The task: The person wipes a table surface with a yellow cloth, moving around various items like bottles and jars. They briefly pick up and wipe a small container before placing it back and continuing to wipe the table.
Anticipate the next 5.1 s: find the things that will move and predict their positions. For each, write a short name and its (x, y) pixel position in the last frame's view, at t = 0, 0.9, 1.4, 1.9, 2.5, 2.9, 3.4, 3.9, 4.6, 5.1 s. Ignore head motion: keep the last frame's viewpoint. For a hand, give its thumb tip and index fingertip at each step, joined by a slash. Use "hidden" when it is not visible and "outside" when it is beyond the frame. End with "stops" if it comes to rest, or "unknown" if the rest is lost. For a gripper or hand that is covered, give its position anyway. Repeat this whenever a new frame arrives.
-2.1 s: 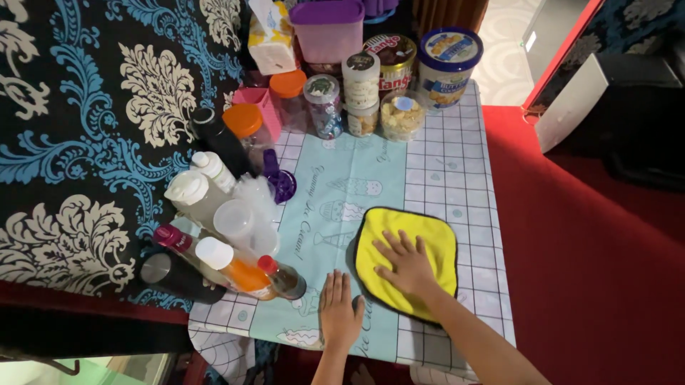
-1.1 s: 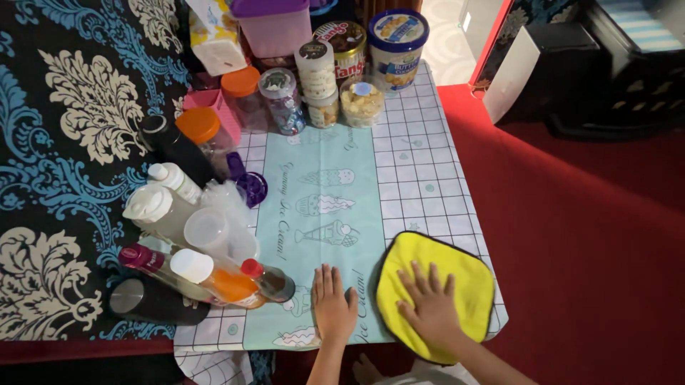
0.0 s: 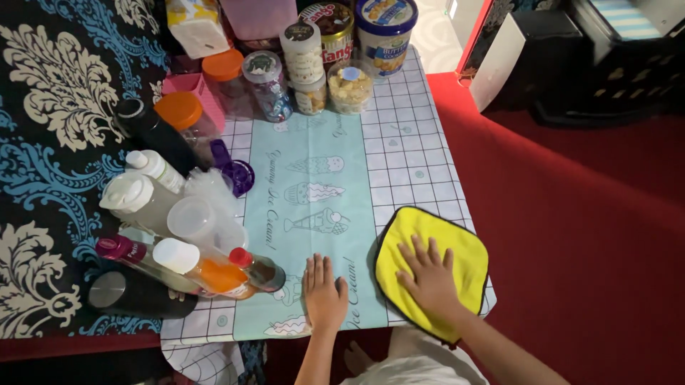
yellow cloth with black trim: (432, 272) (414, 212) (423, 191) (340, 218) (409, 134) (360, 164) (304, 159) (300, 153) (391, 207) (425, 137)
left hand: (341, 277)/(327, 257) (343, 275)/(329, 255) (341, 277)/(316, 256) (332, 271)/(311, 259) (327, 270)/(308, 253) (326, 271)/(307, 255) (331, 279)/(309, 260) (339, 285)/(312, 264) (328, 282)/(306, 264) (329, 279)/(308, 262)
right hand: (399, 271)/(399, 244) (381, 211)/(380, 189) (387, 189)/(391, 167) (316, 240)/(301, 221) (385, 132)/(389, 118) (332, 174)/(328, 155) (277, 172)/(269, 157) (275, 165)/(268, 147) (373, 226)/(356, 204) (405, 136)/(404, 117)

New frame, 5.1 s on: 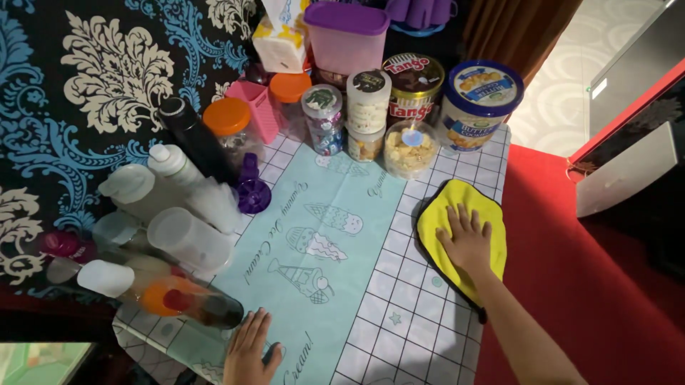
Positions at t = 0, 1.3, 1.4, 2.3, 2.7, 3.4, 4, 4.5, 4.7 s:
yellow cloth with black trim: (462, 241) (453, 262) (442, 282) (384, 249) (425, 283) outside (422, 315) (453, 241) (459, 217)
left hand: (281, 343)/(271, 313) (280, 342)/(270, 312) (281, 342)/(272, 313) (279, 348)/(271, 318) (274, 348)/(264, 318) (287, 353)/(273, 313) (334, 284)/(329, 255) (331, 293)/(327, 263) (328, 296)/(324, 265)
right hand: (439, 230)/(449, 207) (428, 252)/(438, 227) (409, 274)/(417, 245) (351, 242)/(362, 218) (392, 264)/(409, 241) (354, 384)/(368, 349) (397, 295)/(416, 272) (436, 224)/(453, 209) (444, 201)/(460, 187)

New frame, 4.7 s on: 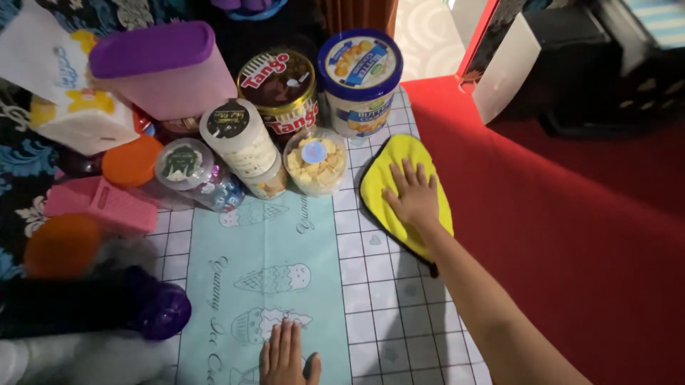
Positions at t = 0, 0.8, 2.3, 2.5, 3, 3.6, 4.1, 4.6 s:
yellow cloth with black trim: (407, 197) (396, 171) (405, 173) (409, 205) (416, 356) (393, 297) (379, 232) (393, 313)
right hand: (385, 189)/(393, 164) (367, 172)/(361, 152) (384, 169)/(386, 147) (385, 203)/(385, 177) (378, 374)/(370, 338) (353, 305)/(352, 266) (339, 233)/(343, 204) (355, 324)/(351, 285)

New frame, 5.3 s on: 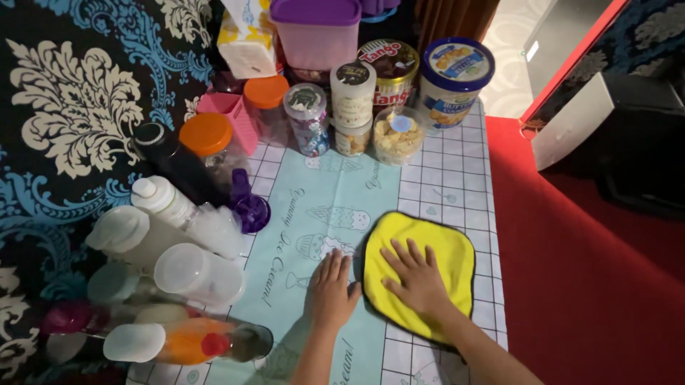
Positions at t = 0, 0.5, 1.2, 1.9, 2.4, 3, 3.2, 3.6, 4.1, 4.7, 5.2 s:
yellow cloth with black trim: (418, 277) (383, 199) (346, 212) (332, 195) (332, 195) (464, 226) (461, 262) outside (460, 382) outside outside
left hand: (359, 283)/(349, 255) (338, 273)/(317, 249) (337, 270)/(316, 247) (336, 270)/(316, 247) (339, 274)/(319, 251) (342, 280)/(323, 257) (341, 283)/(323, 259) (338, 285)/(320, 260) (332, 334)/(322, 303) (327, 375)/(322, 340) (331, 378)/(327, 343)
right hand: (383, 280)/(382, 250) (350, 202)/(350, 179) (317, 223)/(310, 199) (306, 207)/(296, 187) (309, 203)/(298, 187) (440, 222)/(435, 199) (433, 257)/(433, 230) outside/(406, 348) (425, 362)/(438, 325) outside/(449, 367) outside/(429, 365)

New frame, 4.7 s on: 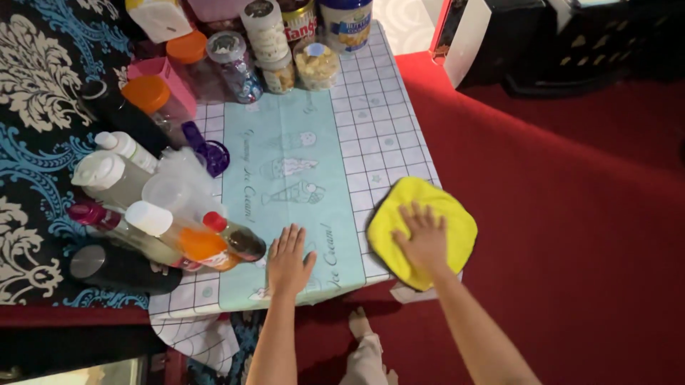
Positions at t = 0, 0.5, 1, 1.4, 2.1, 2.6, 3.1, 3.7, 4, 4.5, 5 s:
yellow cloth with black trim: (422, 232) (410, 239) (355, 235) (424, 232) (352, 218) (346, 244) (340, 188) (334, 215) (356, 183) (423, 220) (342, 245)
left hand: (315, 254)/(303, 231) (318, 251)/(308, 231) (305, 252)/(297, 230) (314, 254)/(308, 235) (312, 248)/(305, 232) (303, 256)/(299, 237) (303, 256)/(300, 239) (304, 259)/(300, 246) (304, 259)/(300, 241) (302, 259)/(299, 241) (300, 278)/(299, 265)
right hand: (393, 234)/(399, 206) (374, 238)/(386, 213) (323, 231)/(332, 209) (401, 219)/(415, 204) (322, 225)/(316, 203) (317, 263)/(308, 241) (310, 195)/(307, 176) (303, 228)/(297, 204) (322, 185)/(327, 164) (401, 207)/(413, 186) (304, 263)/(304, 237)

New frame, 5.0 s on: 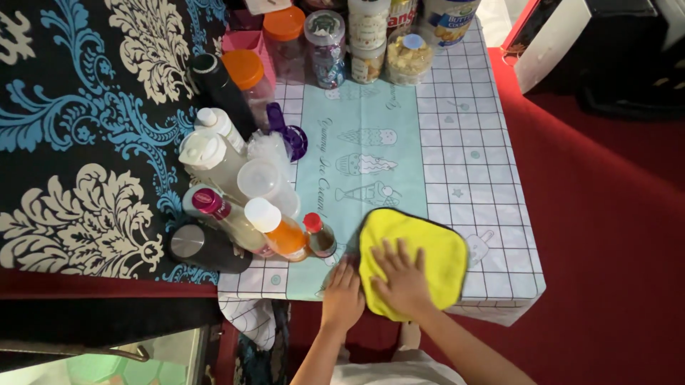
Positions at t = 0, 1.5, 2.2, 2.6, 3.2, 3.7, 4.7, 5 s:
yellow cloth with black trim: (412, 263) (393, 273) (292, 282) (355, 279) (342, 282) (473, 270) (495, 249) (483, 255)
left hand: (358, 287)/(358, 273) (307, 305)/(303, 286) (281, 326)/(268, 314) (297, 310)/(287, 290) (314, 313)/(307, 289) (412, 285)/(416, 260) (395, 251)/(392, 232) (396, 251)/(392, 233)
right hand: (371, 275)/(370, 246) (377, 305)/(356, 286) (286, 295)/(253, 290) (345, 300)/(314, 290) (332, 305)/(305, 291) (439, 277)/(434, 250) (478, 239)/(482, 214) (452, 261)/(447, 231)

